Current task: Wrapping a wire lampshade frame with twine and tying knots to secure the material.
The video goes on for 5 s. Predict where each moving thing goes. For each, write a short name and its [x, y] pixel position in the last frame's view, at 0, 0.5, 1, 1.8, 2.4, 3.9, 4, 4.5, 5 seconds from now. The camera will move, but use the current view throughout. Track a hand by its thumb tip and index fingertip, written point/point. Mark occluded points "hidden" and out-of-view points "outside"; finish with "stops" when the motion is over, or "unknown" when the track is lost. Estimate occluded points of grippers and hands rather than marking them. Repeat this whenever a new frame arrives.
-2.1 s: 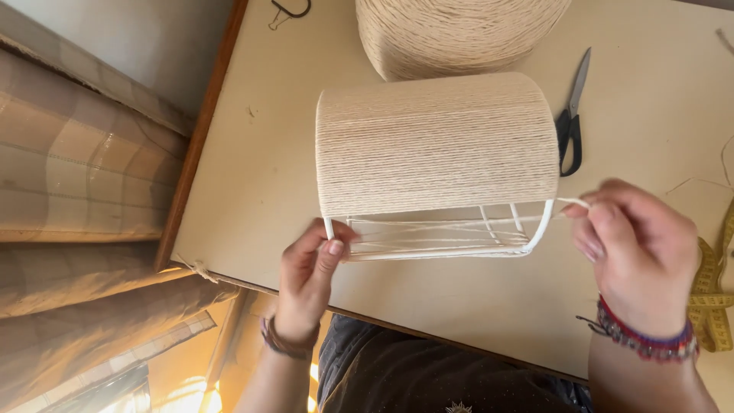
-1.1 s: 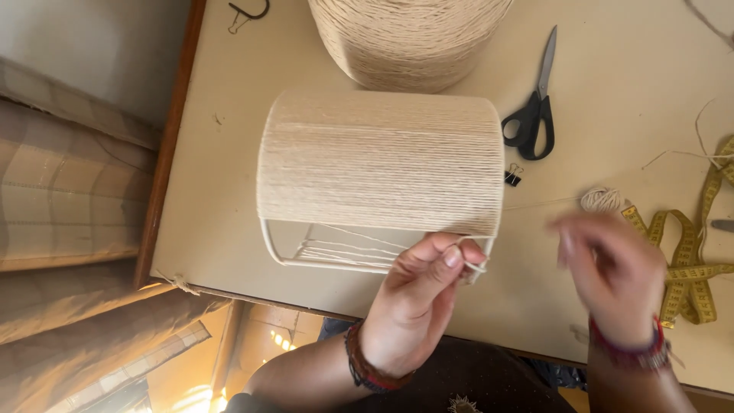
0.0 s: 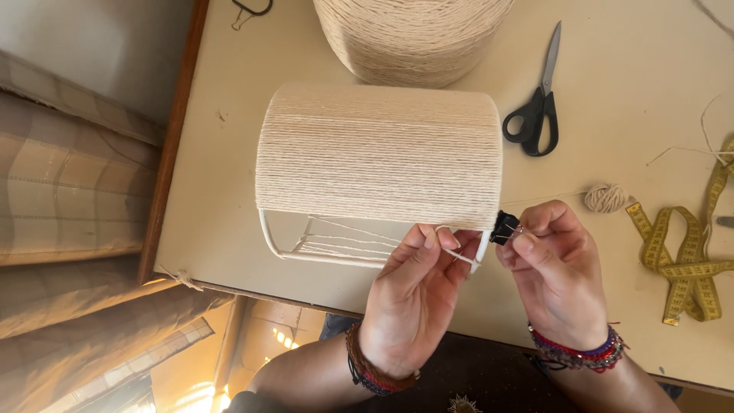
twine-wrapped wire lampshade frame: [378, 172] [376, 171] [376, 144] stops
black binder clip: [506, 228] [495, 221] [502, 139] stops
small ball of twine: [603, 197] [603, 197] [606, 198] [450, 300] [236, 220] [549, 320] [581, 298] [486, 280] [380, 300]
loose length of twine: [456, 252] [459, 247] [467, 244] [447, 240] [280, 247] [472, 305] [446, 305] [278, 267] [298, 275]
left hand: [431, 239]/[443, 250] [435, 229]/[450, 246] [465, 304]/[480, 265] [454, 332]/[455, 243] [253, 228]/[251, 202] [447, 315]/[457, 306] [372, 325]/[365, 319] [111, 277]/[111, 261] [305, 271]/[312, 270]
right hand: [517, 239]/[534, 235] [508, 236]/[530, 227] [581, 220]/[579, 188] [456, 324]/[441, 284] [487, 276]/[468, 268] [544, 337]/[537, 303] [572, 313]/[569, 278] [486, 299]/[470, 268] [387, 313]/[364, 290]

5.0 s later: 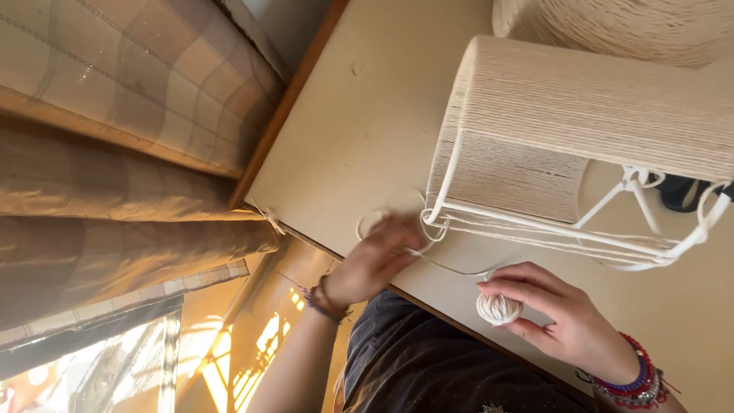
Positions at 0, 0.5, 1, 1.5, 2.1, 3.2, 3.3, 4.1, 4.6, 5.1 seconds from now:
small ball of twine: [499, 306] [383, 262] hidden hidden [687, 357] [471, 313] [443, 301] [390, 239] [602, 188] [638, 205]
loose length of twine: [430, 255] [413, 226] [408, 198] [583, 201] [681, 292] [403, 263] [427, 276] [422, 259] [515, 193] [582, 204]
left hand: [411, 251]/[416, 252] [382, 270]/[399, 224] [519, 178]/[538, 148] [561, 142]/[575, 119] [451, 277]/[474, 274] [351, 223]/[332, 182] [406, 254]/[402, 204] [408, 226]/[410, 207] [592, 184]/[619, 149] [578, 146]/[601, 122]
right hand: [502, 322]/[483, 291] [392, 283]/[388, 255] outside [634, 209]/[658, 177] [672, 368]/[680, 326] [472, 323]/[454, 292] [448, 316]/[433, 282] [500, 310]/[487, 286] [702, 219]/[709, 205] [630, 220]/[658, 188]

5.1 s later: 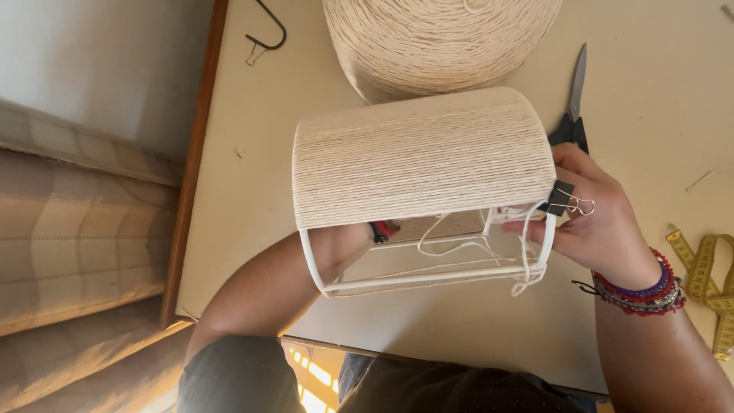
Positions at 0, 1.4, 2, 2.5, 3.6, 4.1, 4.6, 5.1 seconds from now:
small ball of twine: [507, 213] [526, 351] [380, 351] [301, 333] [524, 223] [605, 302] [577, 330] [505, 337]
loose length of twine: [447, 239] [304, 331] [284, 286] [303, 303] [503, 256] [524, 252] [509, 292] [464, 286]
left hand: [438, 174]/[451, 145] [118, 340]/[143, 345] [335, 307]/[323, 297] [298, 339]/[309, 297] [487, 231]/[504, 198] [300, 282]/[306, 287] [551, 383]/[559, 303] [500, 346]/[515, 335]
right hand: [507, 227]/[516, 193] [516, 374]/[513, 342] [375, 374]/[360, 349] [312, 349]/[287, 319] [517, 237]/[525, 197] [608, 320]/[587, 285] [603, 341]/[583, 293] [531, 348]/[519, 314]

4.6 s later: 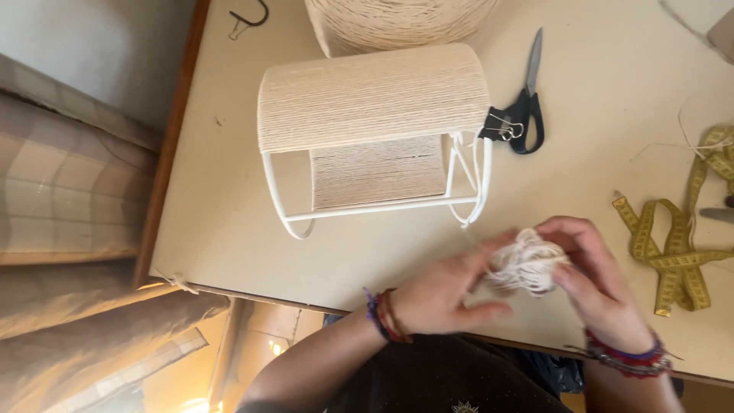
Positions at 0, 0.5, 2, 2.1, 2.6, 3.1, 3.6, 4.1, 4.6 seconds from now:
small ball of twine: [530, 262] [465, 270] [475, 293] [475, 291] [478, 269] [505, 253] [477, 278] [511, 265] [585, 183]
loose length of twine: [470, 233] [430, 227] [436, 236] [435, 234] [433, 229] [442, 252] [417, 230] [441, 252] [431, 241]
left hand: [505, 310]/[513, 236] [461, 280]/[472, 261] [465, 290]/[480, 295] [460, 285]/[477, 295] [452, 273]/[451, 285] [427, 288]/[450, 260] [485, 295]/[480, 274] [432, 267]/[437, 263] [440, 282]/[468, 264]
right hand: [552, 271]/[537, 233] [490, 282]/[480, 254] [496, 292]/[487, 284] [494, 296]/[490, 289] [488, 282]/[500, 281] [508, 275]/[518, 261] [489, 283]/[487, 270] [531, 278]/[530, 265] [587, 208]/[594, 192]

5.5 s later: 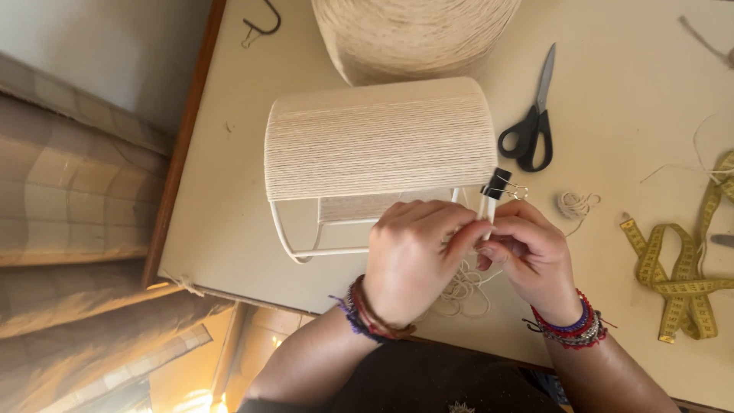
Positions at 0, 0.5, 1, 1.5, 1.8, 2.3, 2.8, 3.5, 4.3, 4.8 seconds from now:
twine-wrapped wire lampshade frame: [381, 164] [399, 181] [390, 188] [394, 174] [396, 174] [395, 180] [406, 190] [414, 176] [394, 164] [389, 159]
black binder clip: [498, 184] [498, 184] [507, 210] [506, 205] [501, 203] stops
loose length of twine: [461, 287] [368, 268] [333, 285] [348, 275] [355, 275] [359, 273] [335, 285] [326, 280] [343, 273] [341, 266]
left hand: [489, 224]/[477, 229] [314, 264]/[302, 265] [298, 252]/[300, 248] [300, 243]/[301, 238] [299, 244]/[301, 242] [301, 255]/[303, 252] [288, 281]/[302, 283] [278, 246]/[281, 246] [347, 175]/[363, 164] [297, 208]/[325, 199]
right hand: [485, 247]/[476, 235] [492, 257]/[486, 246] [547, 222]/[529, 228] [518, 207]/[522, 201] [529, 200]/[524, 178] [511, 221]/[502, 230] [515, 236]/[497, 232] [526, 226]/[513, 241] [498, 201]/[440, 196] [498, 200]/[480, 197]

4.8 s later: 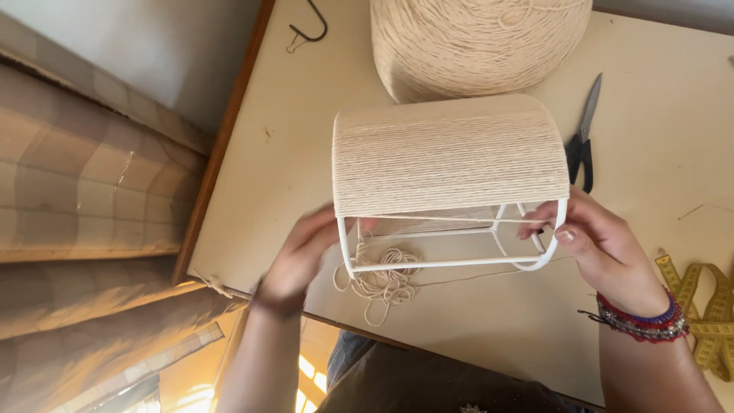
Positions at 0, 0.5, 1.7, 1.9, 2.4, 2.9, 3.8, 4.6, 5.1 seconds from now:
twine-wrapped wire lampshade frame: [451, 181] [451, 198] [446, 200] [446, 204] [443, 204] [449, 208] [447, 207] stops
loose length of twine: [384, 281] [391, 288] [395, 277] [401, 282] [395, 275] [431, 289] [618, 328] [607, 311] [619, 324]
left hand: [351, 222]/[376, 214] [352, 265]/[360, 286] [555, 266]/[575, 229] [560, 277]/[580, 238] [567, 297]/[575, 239] [573, 301]/[578, 243] [569, 308]/[576, 248] stops
right hand: [557, 230]/[533, 223] [595, 223]/[577, 229] [599, 320]/[603, 314] [549, 265]/[551, 238] [629, 315]/[620, 324] [583, 280]/[573, 268] [710, 325]/[704, 351] [615, 289]/[600, 290] [633, 311]/[624, 302]

